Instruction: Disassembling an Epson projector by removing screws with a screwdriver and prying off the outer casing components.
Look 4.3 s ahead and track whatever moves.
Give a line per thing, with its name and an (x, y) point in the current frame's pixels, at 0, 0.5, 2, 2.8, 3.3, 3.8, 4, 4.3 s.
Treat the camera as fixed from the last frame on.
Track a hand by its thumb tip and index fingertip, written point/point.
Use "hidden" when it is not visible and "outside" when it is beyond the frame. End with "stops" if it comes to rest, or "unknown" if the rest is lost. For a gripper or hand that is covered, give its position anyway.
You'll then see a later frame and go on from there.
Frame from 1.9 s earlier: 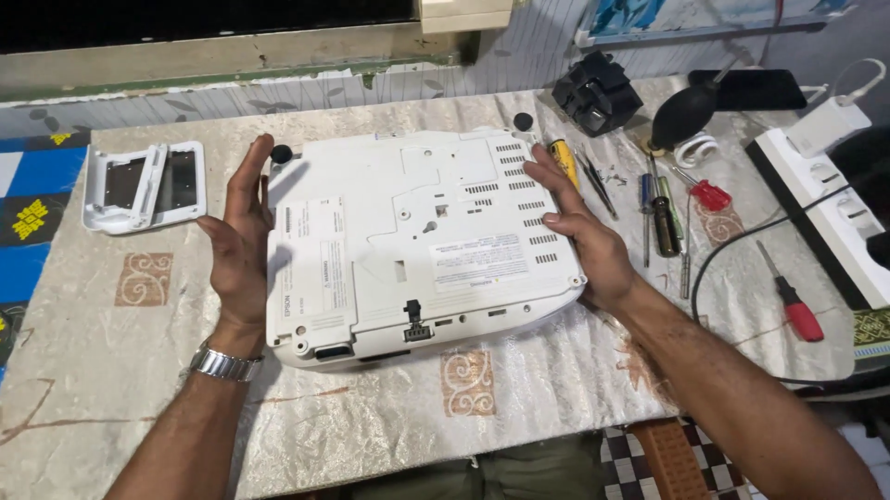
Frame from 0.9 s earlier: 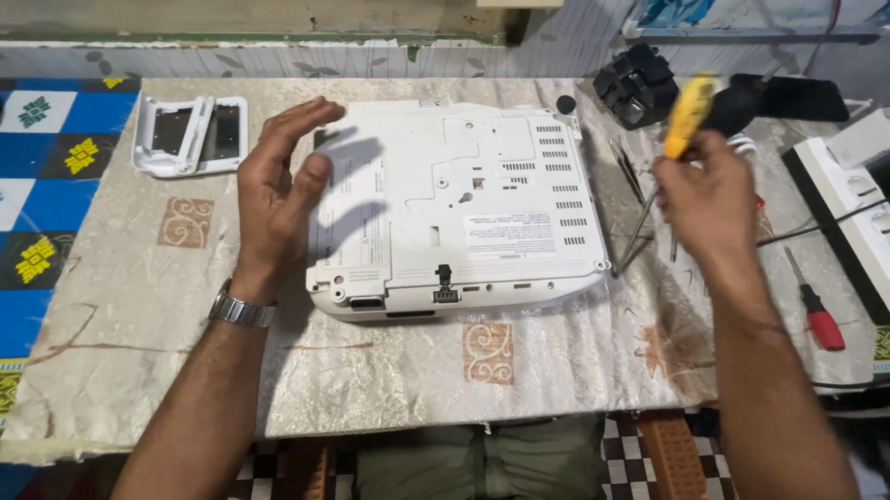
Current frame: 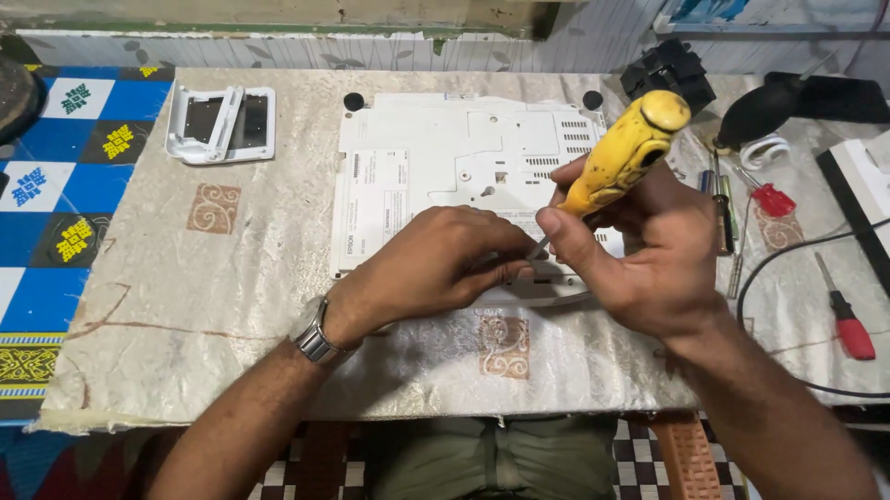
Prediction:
yellow-handled screwdriver: (591, 187) (579, 193) (579, 194) (605, 163) hidden hidden hidden hidden
left hand: (523, 273)/(535, 259) (506, 277)/(539, 253) (528, 275)/(518, 267) (535, 275)/(543, 238) (579, 242)/(584, 230) (676, 148)/(694, 153) (692, 146)/(694, 144) (672, 135)/(671, 144)
right hand: (549, 218)/(562, 182) (537, 245)/(553, 211) (518, 270)/(511, 240) (551, 241)/(546, 198) (782, 118)/(800, 84) outside outside (861, 112)/(879, 93)

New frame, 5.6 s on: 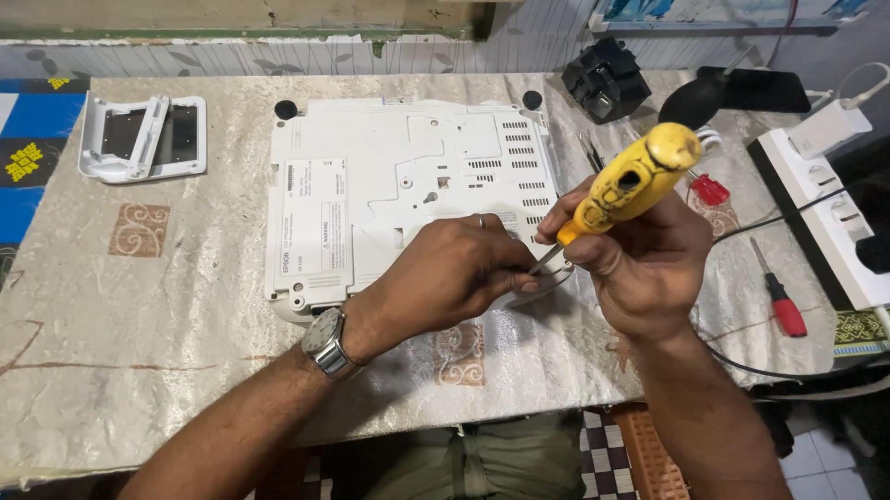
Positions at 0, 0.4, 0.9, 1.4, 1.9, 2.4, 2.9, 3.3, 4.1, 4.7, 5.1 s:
yellow-handled screwdriver: (601, 208) (623, 227) (655, 195) (652, 198) (632, 205) (607, 199) (618, 198) (582, 170) (645, 142) outside (866, 90)
left hand: (537, 284)/(536, 277) (543, 290)/(531, 281) (535, 277)/(535, 273) (546, 282)/(578, 256) (548, 281)/(566, 253) (549, 271)/(547, 245) (536, 279)/(541, 276) (544, 277)/(536, 263) (547, 281)/(552, 266) (621, 164)/(629, 160) (619, 151)/(627, 150)
right hand: (574, 250)/(585, 202) (609, 262)/(564, 262) (726, 154)/(709, 120) (742, 118)/(658, 146) (738, 149)/(608, 168) (688, 168)/(555, 180) (549, 247)/(556, 214) (557, 218)/(546, 173) (584, 225)/(578, 206) (818, 108)/(830, 100) (799, 109)/(812, 93)

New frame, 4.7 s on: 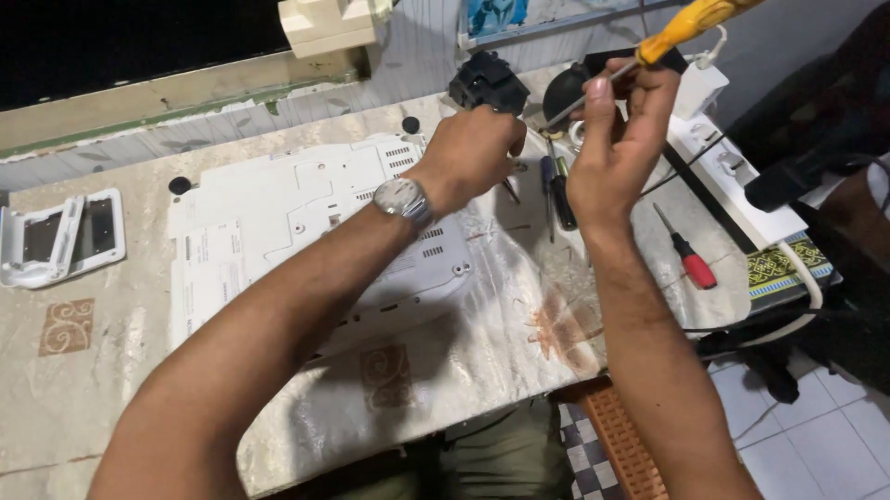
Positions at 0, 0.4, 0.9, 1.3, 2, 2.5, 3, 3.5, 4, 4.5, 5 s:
yellow-handled screwdriver: (654, 49) (642, 60) (516, 133) (503, 148) (499, 152) (495, 162) (517, 160) (497, 147) (473, 150) (510, 122) (596, 71)
left hand: (502, 162)/(510, 157) (508, 149)/(517, 147) (458, 252)/(467, 234) (463, 256)/(464, 248) (457, 260)/(465, 247) (469, 261)/(464, 250) (476, 250)/(472, 245) (469, 257)/(463, 259) (481, 253)/(468, 255) (471, 241)/(478, 241) (486, 194)/(501, 181)
right hand: (605, 85)/(615, 75) (596, 88)/(603, 72) (477, 197)/(499, 167) (466, 215)/(485, 198) (472, 199)/(479, 193) (499, 187)/(468, 194) (481, 213)/(491, 196) (481, 199)/(455, 198) (469, 216)/(454, 201) (476, 205)/(467, 175) (538, 120)/(542, 94)

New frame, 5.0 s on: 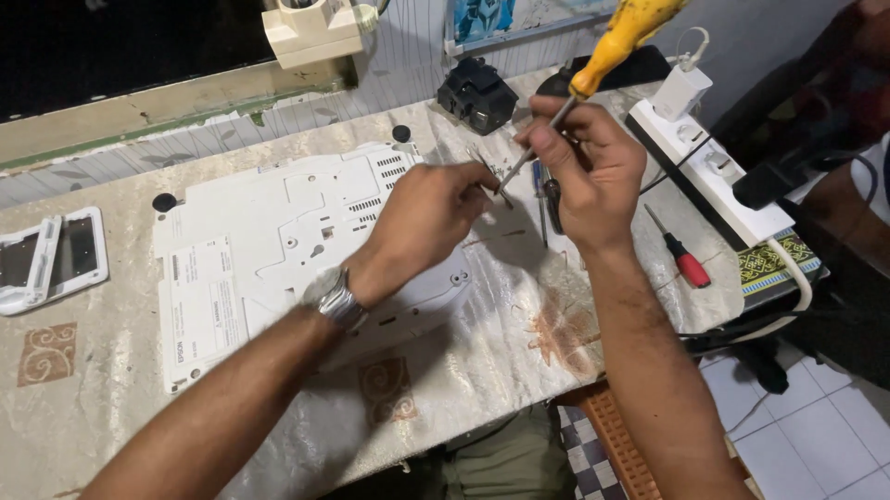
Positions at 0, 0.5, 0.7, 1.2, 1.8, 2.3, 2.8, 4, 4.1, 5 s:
yellow-handled screwdriver: (591, 76) (630, 62) (623, 69) (434, 113) (315, 153) (269, 174) (273, 182) (263, 182) (265, 183) (289, 169)
left hand: (482, 201)/(497, 187) (523, 147)/(517, 164) (482, 146)/(503, 151) (306, 227)/(319, 218) (259, 201)/(273, 185) (226, 153)/(216, 76) (253, 152)/(259, 112) (231, 144)/(243, 70) (270, 150)/(247, 85) (307, 181)/(246, 141)
right hand: (535, 126)/(537, 101) (572, 101)/(575, 82) (568, 104)/(572, 82) (380, 181)/(384, 162) (296, 211)/(296, 195) (293, 235)/(301, 221) (279, 255)/(297, 237) (303, 182)/(280, 178) (305, 192)/(287, 184) (331, 221)/(356, 179)

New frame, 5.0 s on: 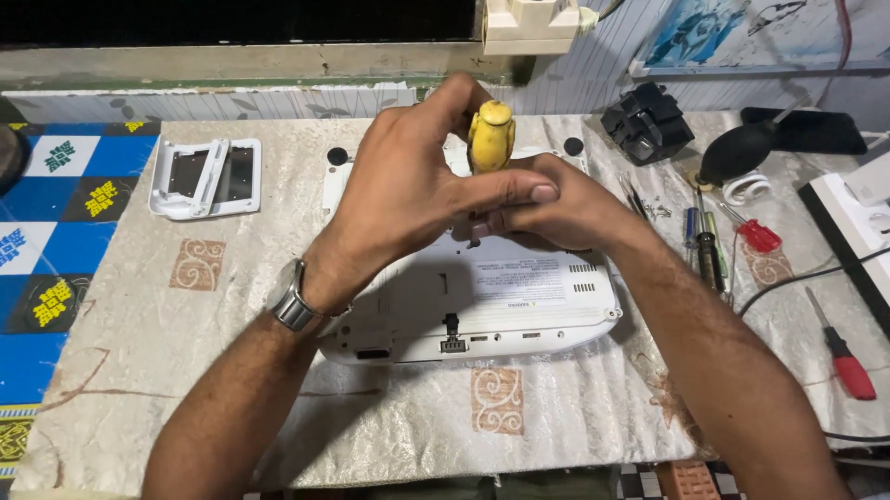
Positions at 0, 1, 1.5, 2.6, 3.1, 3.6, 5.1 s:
yellow-handled screwdriver: (485, 164) (486, 167) (490, 163) (492, 166) (503, 150) (593, 105) (794, 93)
left hand: (545, 191)/(485, 132) (513, 188)/(527, 127) (506, 189)/(510, 152) (520, 208)/(495, 149) (510, 185)/(507, 95) (505, 223)/(505, 160) (660, 197)/(664, 196)
right hand: (495, 222)/(514, 183) (482, 238)/(461, 219) (479, 240)/(454, 220) (474, 236)/(464, 223) (492, 216)/(473, 183) (544, 173)/(524, 127) (828, 59)/(875, 82)

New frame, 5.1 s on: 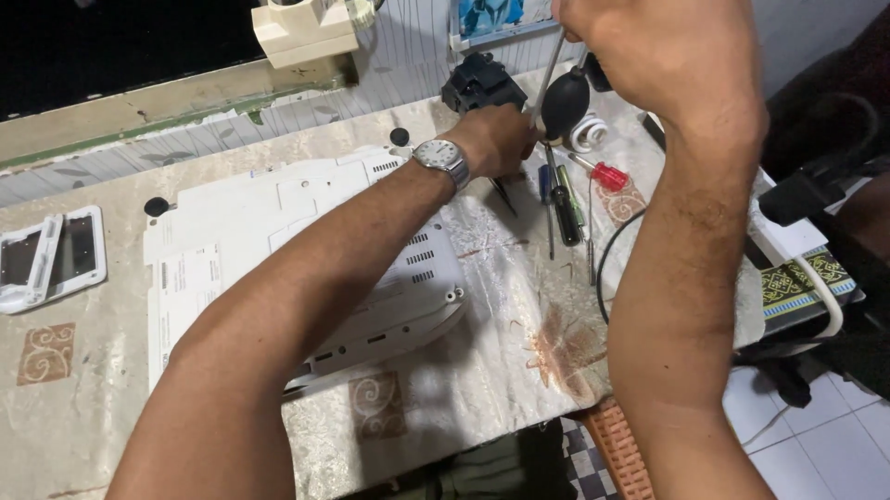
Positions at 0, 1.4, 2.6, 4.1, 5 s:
yellow-handled screwdriver: (559, 42) (421, 110) (431, 133) (403, 144) (413, 142)
left hand: (511, 164)/(517, 162) (431, 214)/(436, 202) (439, 214)/(441, 210) (456, 210)/(447, 192) (462, 213)/(439, 208)
right hand: (576, 3)/(617, 17) (410, 137)/(403, 33) (398, 125)/(411, 80) (416, 122)/(368, 71) (423, 138)/(404, 83)

